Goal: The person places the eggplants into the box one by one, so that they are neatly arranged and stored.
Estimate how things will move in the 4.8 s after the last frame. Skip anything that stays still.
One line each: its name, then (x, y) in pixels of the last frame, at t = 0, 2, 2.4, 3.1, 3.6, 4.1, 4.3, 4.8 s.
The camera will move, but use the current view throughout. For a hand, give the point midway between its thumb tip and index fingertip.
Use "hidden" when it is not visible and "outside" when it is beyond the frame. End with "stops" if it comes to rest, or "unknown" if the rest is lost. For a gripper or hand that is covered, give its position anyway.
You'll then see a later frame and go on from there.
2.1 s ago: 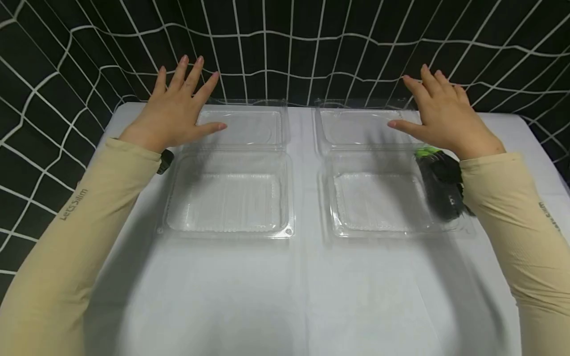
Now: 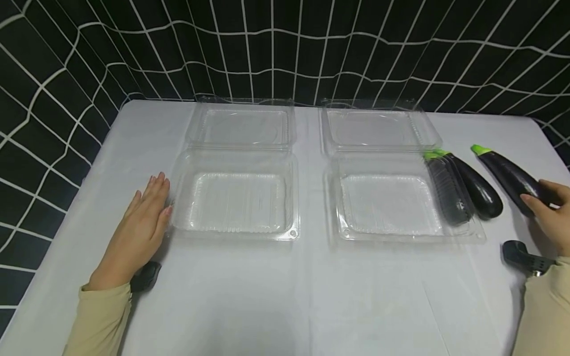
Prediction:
dark purple eggplant with green stem: (513, 179) hidden hidden hidden (453, 135) (395, 153) (378, 156) (335, 164)

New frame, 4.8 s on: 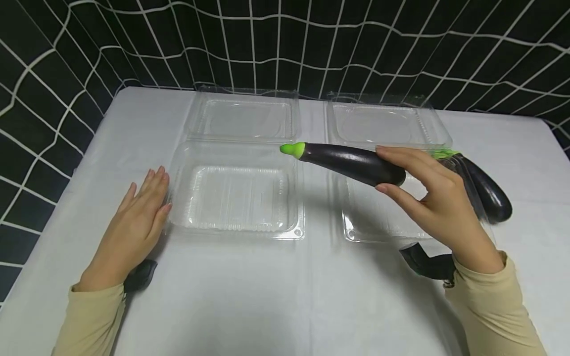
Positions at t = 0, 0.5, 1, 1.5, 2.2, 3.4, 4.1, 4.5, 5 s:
dark purple eggplant with green stem: (346, 162) (296, 178) (267, 198) (251, 210) (246, 218) (243, 215) stops
right hand: (383, 170) (333, 181) (305, 197) (288, 207) (280, 212) (285, 211) (327, 195) (364, 186) (413, 181)

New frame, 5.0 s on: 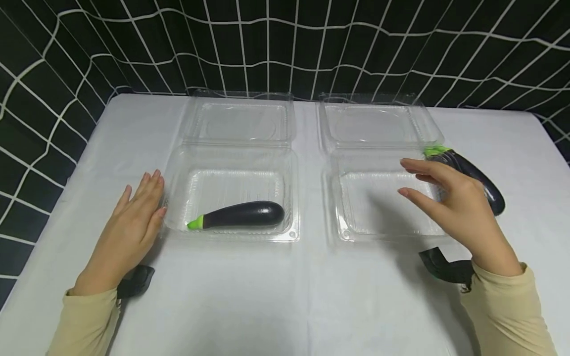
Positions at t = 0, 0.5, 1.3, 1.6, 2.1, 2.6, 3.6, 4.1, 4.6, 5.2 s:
right hand: (404, 179) (458, 167) (504, 169) (507, 172) (502, 176) (491, 182) (483, 186) stops

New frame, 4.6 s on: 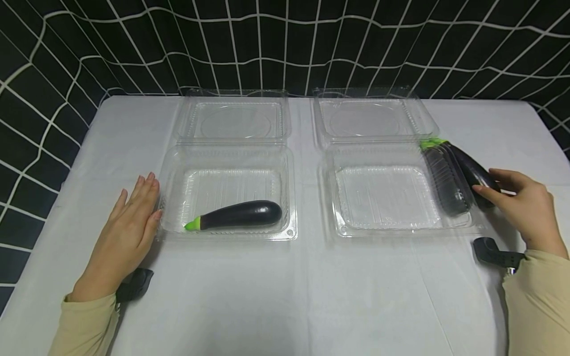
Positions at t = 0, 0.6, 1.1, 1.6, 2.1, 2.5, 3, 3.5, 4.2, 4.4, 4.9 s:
dark purple eggplant with green stem: (470, 171) (470, 171) (470, 171) (473, 169) (474, 167) (479, 162) (485, 154) (484, 149) (475, 146) (472, 146) (469, 145)
right hand: (477, 178) (476, 177) (478, 177) (479, 177) (481, 176) (489, 172) (497, 165) (499, 162) (493, 160) (492, 159) (488, 160)

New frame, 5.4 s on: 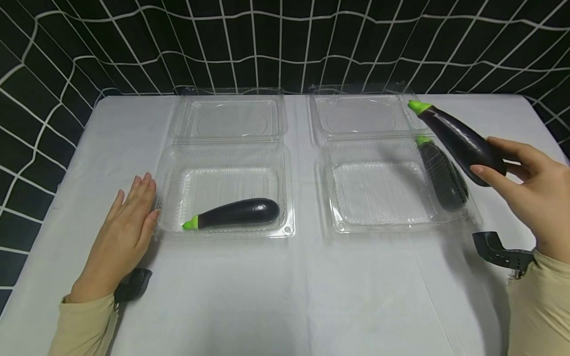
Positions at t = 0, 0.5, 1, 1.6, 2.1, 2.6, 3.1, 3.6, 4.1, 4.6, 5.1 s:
dark purple eggplant with green stem: (460, 139) (452, 141) (443, 143) (422, 151) (396, 162) (382, 165) (368, 163) (343, 164) (315, 167) (302, 171) (283, 178)
right hand: (477, 154) (471, 155) (462, 155) (442, 164) (419, 174) (408, 178) (395, 176) (368, 173) (343, 176) (333, 177) (316, 183)

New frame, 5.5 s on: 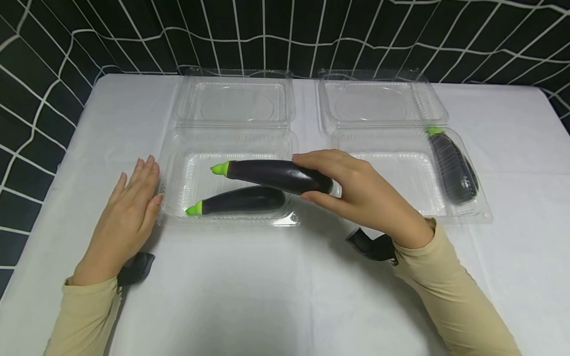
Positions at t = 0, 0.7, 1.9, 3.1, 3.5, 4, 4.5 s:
dark purple eggplant with green stem: (273, 174) (246, 183) (238, 175) (232, 172) (232, 181) stops
right hand: (310, 179) (281, 183) (272, 173) (282, 166) (293, 152) (315, 119) (311, 107)

